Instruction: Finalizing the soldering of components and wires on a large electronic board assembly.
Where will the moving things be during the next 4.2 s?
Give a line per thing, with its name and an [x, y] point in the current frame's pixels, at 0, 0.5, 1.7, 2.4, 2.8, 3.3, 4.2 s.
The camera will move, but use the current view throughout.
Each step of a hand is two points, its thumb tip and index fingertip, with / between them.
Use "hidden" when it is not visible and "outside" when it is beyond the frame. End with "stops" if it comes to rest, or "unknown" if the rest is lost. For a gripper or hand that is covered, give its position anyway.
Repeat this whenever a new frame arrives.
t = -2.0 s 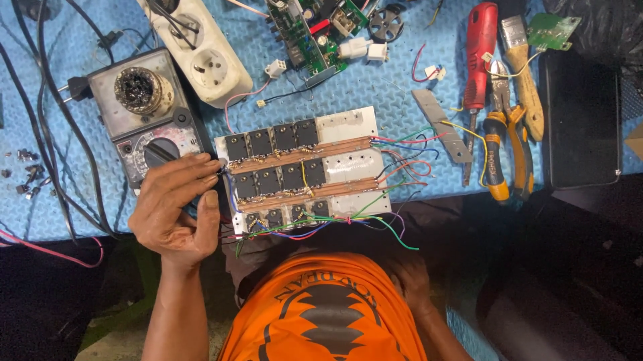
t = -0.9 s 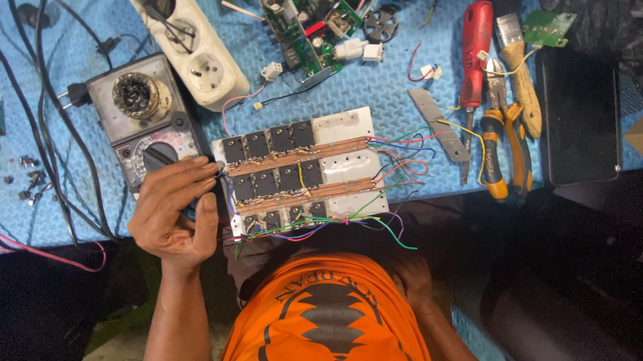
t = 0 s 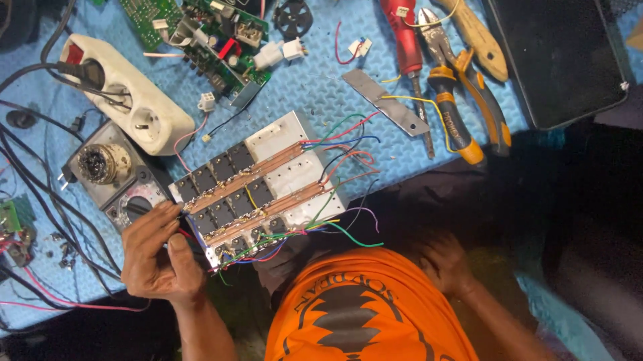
left hand: [175, 233]/[179, 225] [183, 237]/[181, 226] [175, 232]/[176, 224] [167, 234]/[172, 227] [166, 237]/[171, 231] [157, 245]/[163, 238] [217, 201]/[217, 193]
right hand: [423, 259]/[410, 246] [430, 261]/[416, 247] [421, 275]/[407, 259] [412, 279]/[401, 262] [413, 279]/[402, 262] [418, 279]/[405, 263] [422, 276]/[411, 260]

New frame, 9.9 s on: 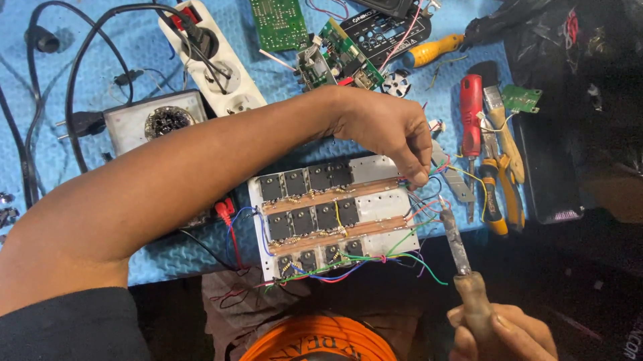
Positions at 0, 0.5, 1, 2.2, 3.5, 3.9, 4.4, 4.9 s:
wooden-handled soldering iron: [468, 278] [462, 274] [444, 270] [431, 258] [432, 257] [430, 254] stops
right hand: [464, 314]/[463, 322] [481, 328]/[461, 311] [451, 311]/[473, 301] [438, 301]/[460, 292] [441, 300]/[462, 290] [439, 295]/[457, 286] stops

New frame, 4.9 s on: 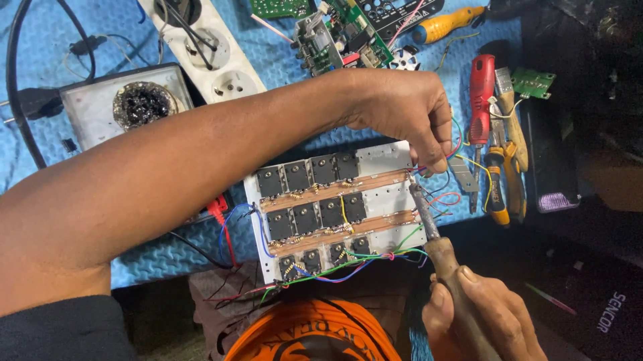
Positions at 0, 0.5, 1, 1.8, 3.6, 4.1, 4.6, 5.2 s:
wooden-handled soldering iron: [437, 244] [438, 241] [468, 258] [494, 294] hidden hidden hidden hidden
bunch of short red, green and blue wires: [447, 157] [448, 156] [450, 149] [437, 133] hidden hidden hidden [435, 137]
left hand: [444, 172]/[436, 163] [443, 173]/[436, 163] [448, 164]/[442, 156] [429, 149]/[429, 140] outside outside outside/[105, 353] [341, 346]/[337, 322]
right hand: [448, 285]/[465, 277] [448, 280]/[459, 274] [470, 303]/[465, 276] [478, 334]/[521, 338] unknown

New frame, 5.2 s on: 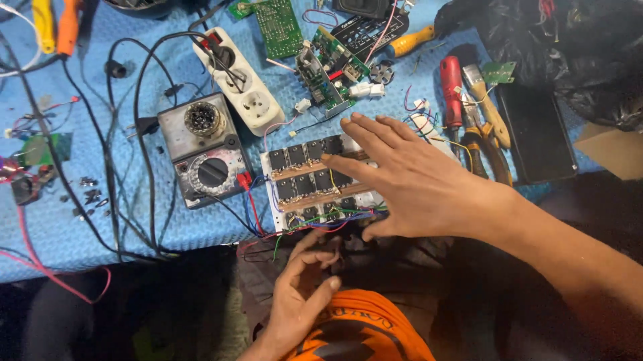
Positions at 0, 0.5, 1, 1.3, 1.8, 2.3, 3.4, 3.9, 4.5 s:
aluminium heatsink board with transistors and copper strips: [330, 182] [336, 190] [375, 179] [387, 168] [362, 164] [346, 156] [333, 156] [331, 153] [330, 151]
grey utility knife blade: [432, 134] [432, 134] [432, 134] [432, 134] [432, 134] [431, 130] [447, 140] [460, 140] [429, 144]
left hand: [335, 279]/[333, 261] [334, 268]/[315, 242] [332, 252]/[323, 201] [339, 203]/[337, 170] [323, 175]/[311, 151] [312, 164]/[306, 138] [390, 218]/[346, 197] [379, 209]/[347, 193] [360, 247]/[327, 213]
right hand: [364, 239]/[324, 156] [356, 235]/[326, 161] [371, 246]/[405, 169] [359, 224]/[411, 168] [327, 230]/[387, 163] [446, 155]/[446, 143] [459, 158]/[453, 152] [465, 165]/[462, 137] [425, 168]/[428, 160]

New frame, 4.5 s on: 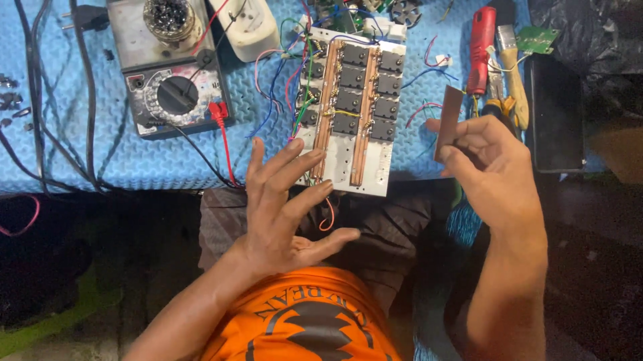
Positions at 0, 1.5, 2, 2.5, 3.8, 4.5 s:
grey utility knife blade: [449, 123] [378, 181] [371, 179] [366, 180] hidden hidden
left hand: [359, 230]/[330, 186] [358, 175]/[373, 164] [345, 193]/[360, 163] [342, 192]/[357, 164] stops
right hand: [444, 150]/[451, 141] [403, 177]/[382, 169] [406, 178]/[379, 173] [405, 179]/[375, 177] [408, 177]/[378, 180] [414, 181]/[372, 178]

